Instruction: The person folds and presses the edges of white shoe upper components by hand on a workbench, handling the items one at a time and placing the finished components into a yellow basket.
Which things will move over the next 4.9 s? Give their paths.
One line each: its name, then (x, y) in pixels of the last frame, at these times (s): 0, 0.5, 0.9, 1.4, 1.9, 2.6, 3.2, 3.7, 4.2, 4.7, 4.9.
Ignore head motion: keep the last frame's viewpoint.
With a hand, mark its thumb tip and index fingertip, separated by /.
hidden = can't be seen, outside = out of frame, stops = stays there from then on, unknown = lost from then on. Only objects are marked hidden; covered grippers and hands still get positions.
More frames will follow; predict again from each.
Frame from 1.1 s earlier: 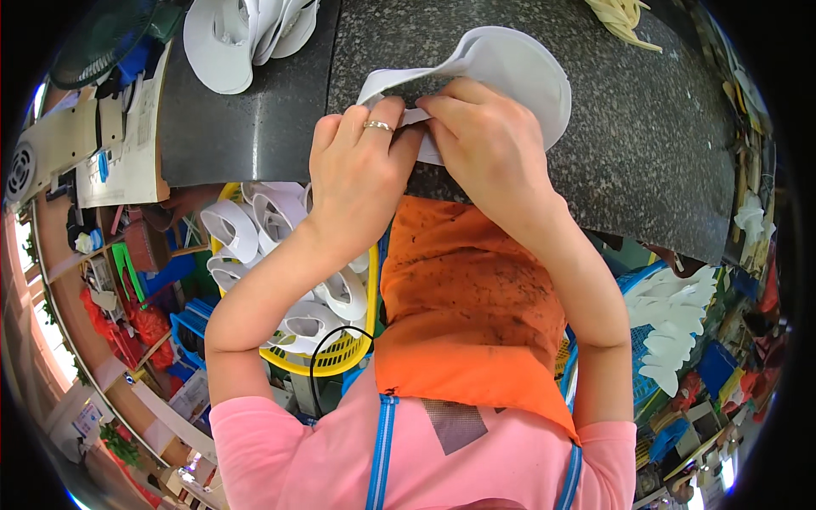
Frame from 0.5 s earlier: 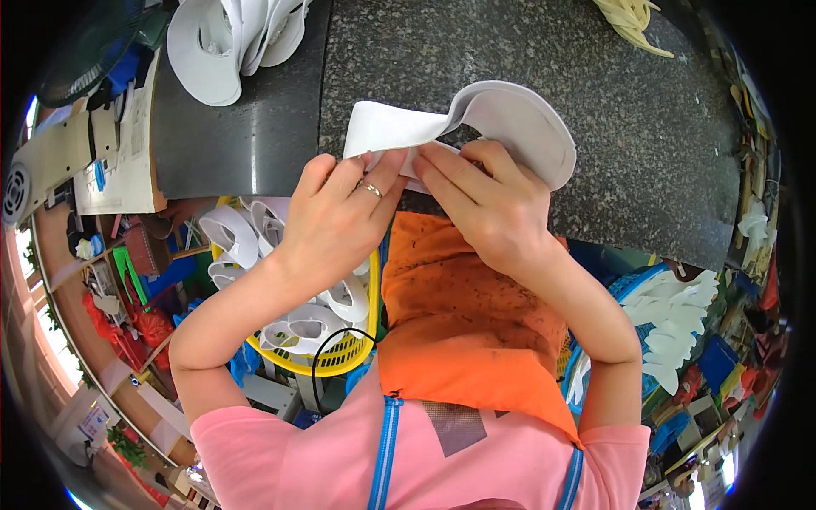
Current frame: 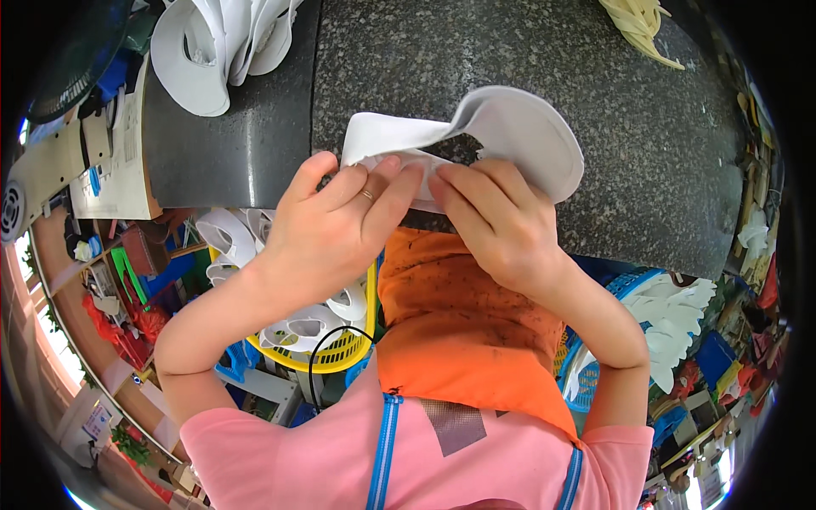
white shoe upper with silver bow: (474, 134) (482, 141) (475, 157) (489, 150) (501, 152) (439, 172) (450, 141) (495, 117) (469, 175) (457, 99) (487, 94)
left hand: (371, 213)/(404, 176) (384, 207)/(416, 166) (405, 215)/(429, 178) (417, 215)/(445, 190) (436, 206)/(467, 178) (368, 214)/(386, 185) (395, 179)/(396, 123) (349, 188)/(400, 150) (381, 72)/(401, 112) (495, 195)/(494, 142) (469, 173)/(487, 135)
right hand: (455, 207)/(448, 179) (457, 216)/(451, 189) (484, 227)/(475, 199) (512, 223)/(506, 198) (543, 246)/(528, 220) (464, 235)/(442, 192) (448, 229)/(451, 198) (467, 235)/(500, 225) (515, 201)/(541, 165) (519, 177)/(536, 170) (526, 158)/(517, 132)

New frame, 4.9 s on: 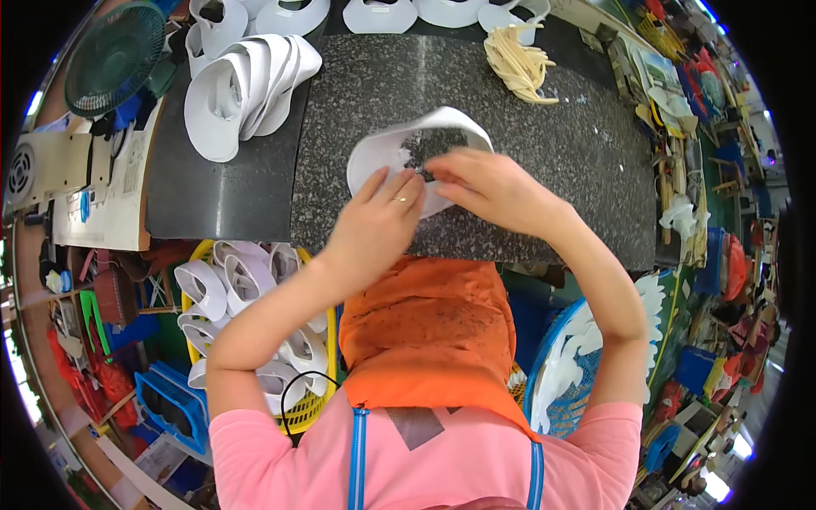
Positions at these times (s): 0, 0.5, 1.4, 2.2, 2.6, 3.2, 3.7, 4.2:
white shoe upper with silver bow: (416, 156) (420, 173) (443, 264) (477, 156) (498, 199) (450, 189) (417, 195) (178, 138)
left hand: (408, 220)/(418, 188) (402, 267)/(411, 232) (446, 235)/(436, 238) (468, 240)/(445, 192) (485, 254)/(464, 258) (427, 243)/(440, 209) (427, 241)/(432, 224) (241, 104)/(229, 102)
right hand: (444, 194)/(436, 177) (471, 211)/(454, 194) (461, 228)/(468, 235) (529, 140)/(504, 157) (540, 158)/(509, 165) (516, 169)/(482, 165) (448, 259)/(456, 239) (363, 125)/(360, 100)

